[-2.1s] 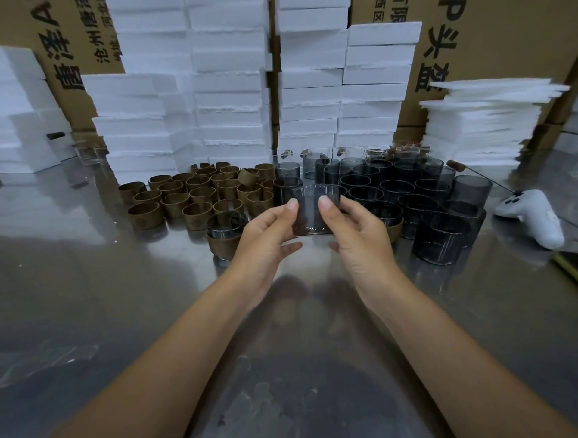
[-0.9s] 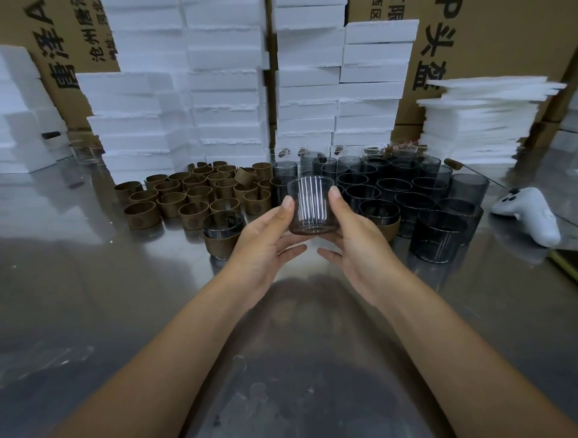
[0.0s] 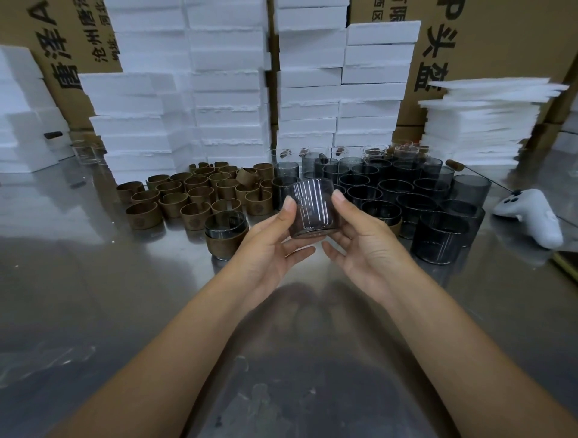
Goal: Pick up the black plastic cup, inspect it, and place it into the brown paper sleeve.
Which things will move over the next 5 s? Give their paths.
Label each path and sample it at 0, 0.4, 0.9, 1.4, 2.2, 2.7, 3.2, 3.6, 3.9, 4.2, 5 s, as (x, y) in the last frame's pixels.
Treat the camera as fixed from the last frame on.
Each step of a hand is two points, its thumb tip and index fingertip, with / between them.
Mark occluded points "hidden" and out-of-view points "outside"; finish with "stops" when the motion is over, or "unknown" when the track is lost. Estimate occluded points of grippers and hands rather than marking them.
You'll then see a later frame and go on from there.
smoky black plastic cup: (312, 208) (314, 211) (312, 215) (310, 208) (322, 218) (316, 218) (309, 214) (331, 203) (330, 204) (328, 198) (330, 188)
black cup with brown sleeve: (226, 236) (226, 236) (226, 236) (226, 236) (226, 236) (226, 236) (226, 236) (229, 233) (230, 231) (267, 229) hidden
left hand: (296, 199)/(323, 205) (299, 201)/(322, 211) (306, 208)/(320, 212) (295, 201)/(322, 206) (324, 233)/(321, 211) (316, 221)/(321, 222) (309, 211)/(313, 221) (261, 207)/(244, 187) (244, 230)/(207, 210) (270, 230)/(264, 214) (337, 211)/(337, 203)
right hand: (331, 197)/(316, 205) (326, 192)/(304, 211) (311, 202)/(319, 194) (328, 197)/(317, 190) (337, 195)/(318, 209) (342, 187)/(313, 207) (310, 210)/(315, 207) (335, 198)/(324, 211) (334, 200)/(324, 212) (337, 192)/(323, 203) (350, 184)/(318, 193)

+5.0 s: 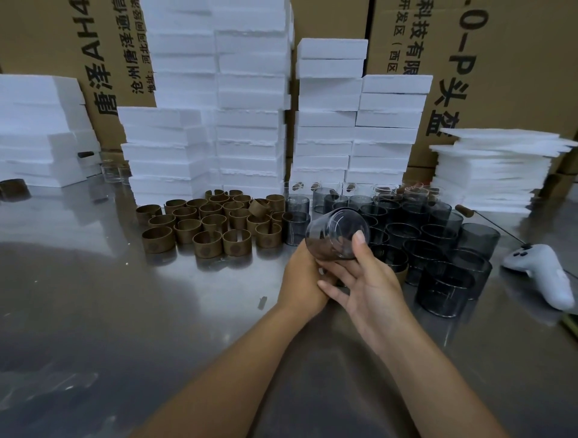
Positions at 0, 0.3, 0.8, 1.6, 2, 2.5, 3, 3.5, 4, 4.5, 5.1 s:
smoky black plastic cup: (337, 235) (336, 238) (322, 250) (314, 277) (310, 284) (309, 290) (314, 273) (316, 264) (316, 264) (319, 257) (320, 256)
brown paper sleeve: (237, 243) (231, 241) (244, 256) (300, 250) (299, 255) (311, 266) (317, 257) (318, 256) (317, 256) (317, 258) (312, 261)
left hand: (343, 254)/(344, 246) (275, 241)/(269, 224) (256, 248)/(254, 246) (288, 245)/(297, 242) (294, 252)/(288, 220) (317, 276)/(319, 229) (313, 265)/(310, 227) (309, 260)/(316, 232) (299, 246)/(320, 241) (306, 262)/(313, 246) (307, 270)/(314, 240)
right hand: (355, 234)/(325, 237) (352, 236)/(326, 238) (335, 247)/(316, 252) (315, 260)/(306, 268) (316, 254)/(305, 255) (338, 240)/(299, 262) (331, 246)/(313, 248) (335, 245)/(319, 245) (335, 243)/(316, 249) (346, 240)/(310, 249) (341, 246)/(317, 252)

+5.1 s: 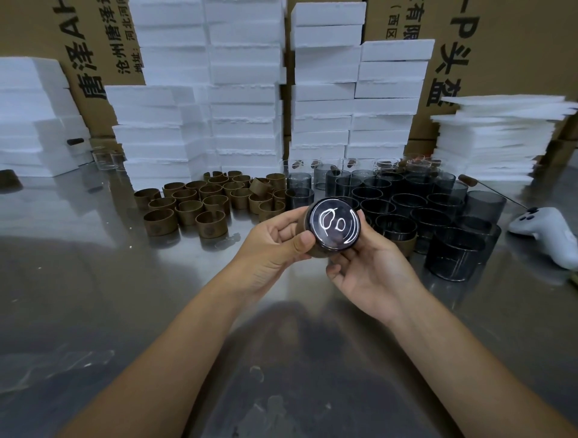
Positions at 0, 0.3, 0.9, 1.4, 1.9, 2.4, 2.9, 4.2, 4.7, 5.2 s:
smoky black plastic cup: (331, 226) (327, 227) (323, 221) (340, 252) (360, 249) (357, 240) stops
brown paper sleeve: (324, 228) (319, 230) (324, 213) (339, 248) (361, 255) stops
smoky black plastic cup: (453, 254) (453, 254) (453, 254) (453, 254) (453, 254) (453, 254) (453, 254) (323, 235) (317, 248) (317, 246)
left hand: (321, 235)/(323, 210) (323, 237)/(318, 211) (307, 219)/(320, 218) (329, 251)/(331, 238) (315, 239)/(319, 225) (313, 237)/(318, 224) (302, 240)/(309, 228) (272, 214)/(278, 203) (297, 223)/(311, 210) (299, 227)/(310, 213)
right hand: (352, 213)/(327, 222) (348, 215)/(317, 224) (332, 219)/(338, 190) (320, 230)/(341, 209) (338, 247)/(364, 211) (343, 237)/(361, 207) (371, 228)/(392, 208) (295, 240)/(318, 217) (293, 242)/(309, 230) (298, 233)/(306, 233)

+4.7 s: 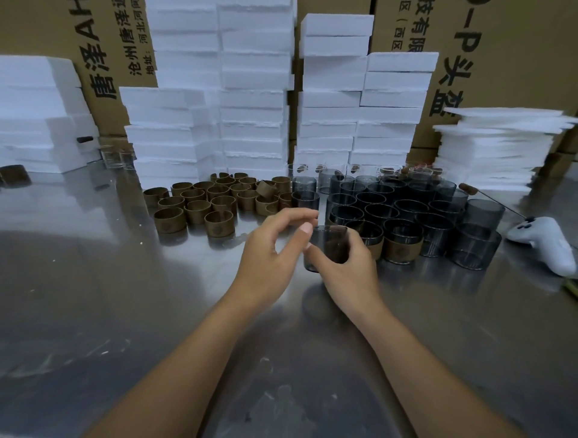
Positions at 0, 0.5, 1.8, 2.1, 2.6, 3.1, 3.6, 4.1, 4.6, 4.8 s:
smoky black plastic cup: (325, 248) (325, 246) (318, 258) (323, 255) (327, 250) (325, 255) (323, 256) (328, 252) stops
left hand: (307, 224)/(320, 212) (308, 228)/(319, 215) (326, 235)/(341, 223) (314, 226)/(329, 222) (303, 227)/(312, 218) (312, 230)/(317, 216) (332, 235)/(342, 223) (318, 225)/(329, 223) (309, 228)/(319, 221) (308, 226)/(314, 214)
right hand: (301, 242)/(317, 232) (307, 234)/(313, 234) (296, 258)/(305, 237) (301, 249)/(309, 238) (306, 242)/(315, 233) (304, 260)/(309, 233) (300, 263)/(304, 235) (306, 239)/(314, 233) stops

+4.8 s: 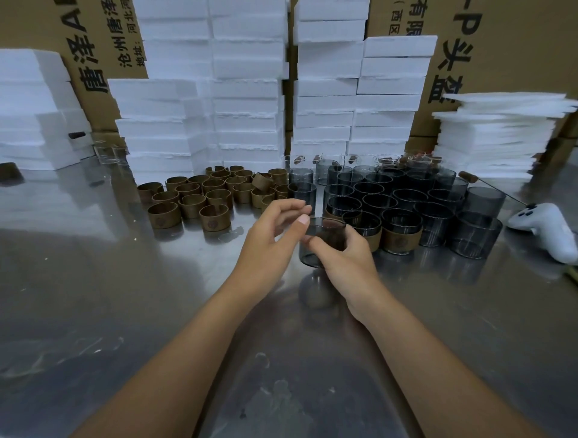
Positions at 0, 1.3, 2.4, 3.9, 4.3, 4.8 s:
smoky black plastic cup: (322, 242) (304, 230) (306, 225) stops
left hand: (303, 217)/(309, 205) (323, 231)/(305, 198) (321, 237)/(304, 193) (318, 233)/(305, 192) (319, 241)/(305, 196) (320, 238)/(309, 195)
right hand: (300, 233)/(310, 222) (323, 222)/(312, 224) (328, 215)/(288, 244) (330, 212)/(285, 237) (328, 220)/(300, 243) (329, 220)/(307, 216)

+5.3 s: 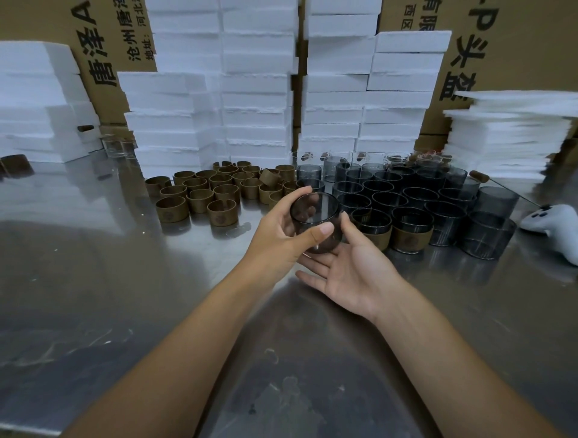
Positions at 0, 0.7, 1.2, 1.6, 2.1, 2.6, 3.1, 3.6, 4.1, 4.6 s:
smoky black plastic cup: (316, 222) (313, 225) (316, 220) (317, 216) (318, 209) (325, 217) (326, 211) stops
left hand: (326, 228)/(315, 188) (320, 217)/(322, 215) (316, 213)/(322, 215) (307, 208)/(322, 212) (302, 199)/(315, 204) (317, 210)/(330, 219) (309, 204)/(332, 212) (318, 211)/(317, 205) (304, 204)/(326, 209) (309, 204)/(319, 209)
right hand: (338, 211)/(297, 231) (321, 210)/(305, 214) (316, 211)/(305, 213) (330, 207)/(318, 202) (330, 203)/(309, 203) (328, 208)/(312, 209) (345, 196)/(317, 204) (330, 204)/(323, 202) (338, 201)/(319, 204) (330, 207)/(321, 206)

